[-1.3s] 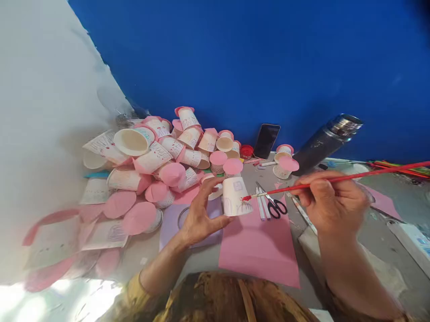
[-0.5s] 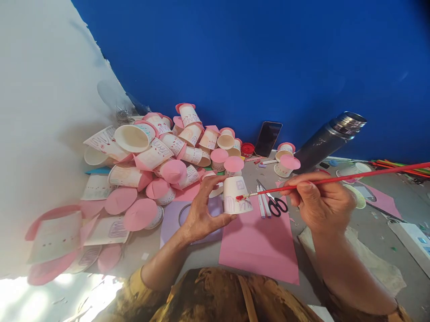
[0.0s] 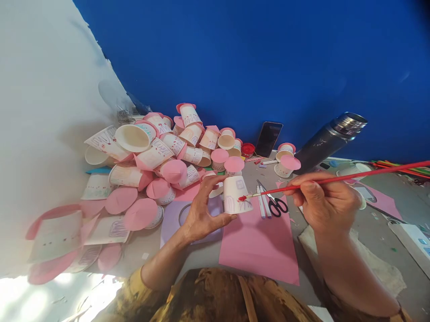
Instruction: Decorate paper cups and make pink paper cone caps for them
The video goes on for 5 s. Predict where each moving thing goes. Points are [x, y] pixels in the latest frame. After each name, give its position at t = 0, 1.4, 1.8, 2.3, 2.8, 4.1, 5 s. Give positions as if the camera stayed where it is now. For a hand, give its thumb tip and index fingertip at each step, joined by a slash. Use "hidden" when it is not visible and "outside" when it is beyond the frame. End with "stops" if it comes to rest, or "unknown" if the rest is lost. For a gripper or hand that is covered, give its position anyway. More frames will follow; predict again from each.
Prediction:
long red paintbrush: [333, 180] [333, 179] [332, 179] [335, 180] [358, 178] [336, 207] [333, 215]
left hand: [236, 215]/[228, 179] [235, 215]/[226, 179] [236, 216]/[228, 180] [236, 215]/[228, 179] [233, 212]/[226, 177] [235, 221]/[233, 180] [231, 222]/[229, 183]
right hand: [302, 179]/[295, 184] [311, 175]/[300, 182] [297, 180]/[288, 185] [303, 179]/[293, 183] [335, 169]/[322, 173] [311, 202]/[302, 180] [315, 210]/[308, 210]

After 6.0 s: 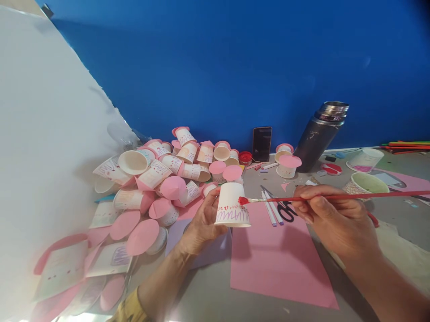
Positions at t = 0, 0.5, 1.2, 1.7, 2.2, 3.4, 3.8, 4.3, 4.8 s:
white paper cup with purple and red decoration: [232, 205] [234, 205] [235, 206] [234, 205] [236, 207] [213, 193] [215, 195] [213, 190] [213, 190]
long red paintbrush: [331, 198] [331, 198] [332, 202] [333, 203] [333, 204] [373, 186] [371, 126] [282, 127] [243, 128]
left hand: [228, 228]/[227, 188] [232, 229]/[228, 188] [233, 228]/[227, 189] [233, 229]/[228, 189] [239, 227]/[230, 191] [198, 196]/[221, 187] [200, 195]/[215, 184] [201, 190]/[214, 179] [202, 188]/[218, 187]
right hand: [311, 196]/[303, 198] [311, 196]/[304, 199] [308, 204]/[302, 203] [312, 203]/[305, 204] [314, 206]/[307, 207] [352, 175]/[333, 172] [324, 127]/[311, 137] unknown

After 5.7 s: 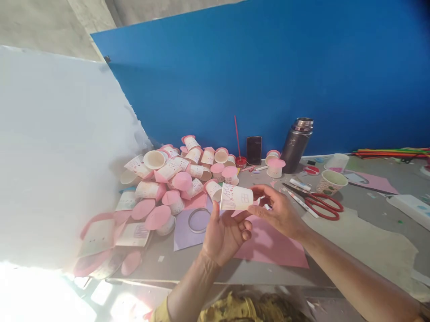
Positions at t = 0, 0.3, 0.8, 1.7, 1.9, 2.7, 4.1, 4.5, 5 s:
white paper cup with purple and red decoration: [236, 198] [247, 196] [245, 196] [246, 196] [245, 194] [244, 198] [249, 205] stops
left hand: [221, 200]/[240, 208] [213, 228]/[211, 221] [226, 254]/[226, 250] [252, 202]/[251, 188] [247, 194]/[243, 182] [238, 187]/[239, 187] [243, 198]/[239, 188] [274, 251]/[267, 251] [236, 230]/[239, 234]
right hand: [250, 207]/[249, 195] [259, 202]/[257, 189] [257, 187]/[256, 172] [265, 183]/[265, 192] [265, 189]/[265, 196] [262, 193]/[260, 196] [265, 197]/[262, 198] [267, 196]/[266, 198] [267, 196]/[265, 199]

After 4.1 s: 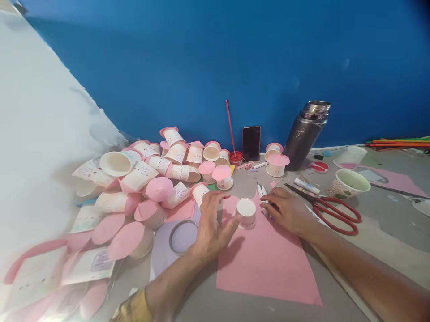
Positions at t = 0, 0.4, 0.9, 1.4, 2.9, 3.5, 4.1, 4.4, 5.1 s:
metal ring: [184, 237] [184, 237] [184, 237] [186, 236] [195, 247] [252, 265] [258, 271] [254, 262] [244, 242]
left hand: [237, 213]/[232, 198] [279, 285]/[268, 281] [228, 262]/[232, 265] [190, 245]/[181, 224] [197, 255]/[187, 224] [241, 284]/[253, 236] [255, 277]/[261, 252] unknown
right hand: [265, 202]/[261, 202] [268, 202]/[266, 203] [268, 203]/[266, 205] [265, 201]/[264, 200] [268, 217]/[269, 215] [259, 217]/[261, 214] [267, 209]/[264, 210] [260, 219]/[259, 221] [261, 222]/[265, 226]

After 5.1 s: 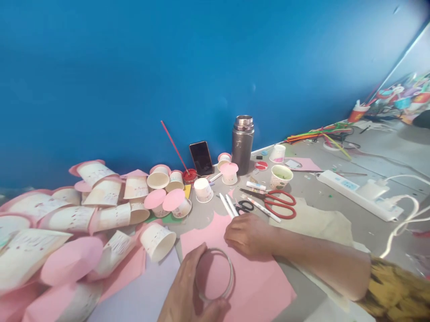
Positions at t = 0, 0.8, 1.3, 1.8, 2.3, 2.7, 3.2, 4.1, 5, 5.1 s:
metal ring: [214, 276] [207, 261] [204, 257] [205, 256] [205, 255] [208, 252] [208, 251] [207, 251] stops
left hand: [210, 293]/[201, 248] [229, 318]/outside [227, 310]/[227, 309] outside/[234, 301] outside/[234, 300] [246, 318]/[234, 299] outside/[236, 294] outside/[233, 292] outside/[231, 286] outside/[231, 291]
right hand: [227, 242]/[232, 243] [230, 241]/[231, 246] [218, 262]/[223, 271] [219, 263]/[222, 273] [220, 260]/[221, 272] [222, 260]/[221, 271] [219, 258]/[220, 270] [218, 256]/[220, 268] [214, 256]/[213, 264] [214, 245]/[212, 250]

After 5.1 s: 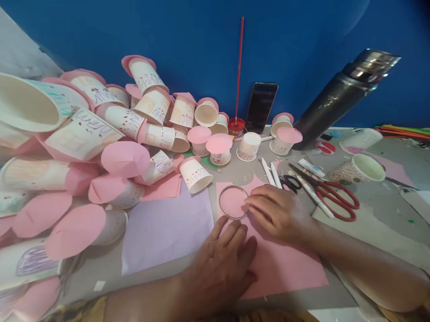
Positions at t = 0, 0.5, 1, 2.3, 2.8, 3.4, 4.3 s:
white marker with purple end: [268, 174] [268, 174] [268, 174] [268, 178] [277, 170] [229, 174] [218, 180]
left hand: [258, 276]/[253, 246] [234, 222]/[245, 220] [233, 220]/[242, 222] unknown
right hand: [253, 205]/[247, 207] [285, 173]/[286, 178] [284, 167]/[283, 172] [266, 186]/[265, 183] [273, 174]/[269, 173] [223, 170]/[229, 175] [212, 177]/[219, 182]

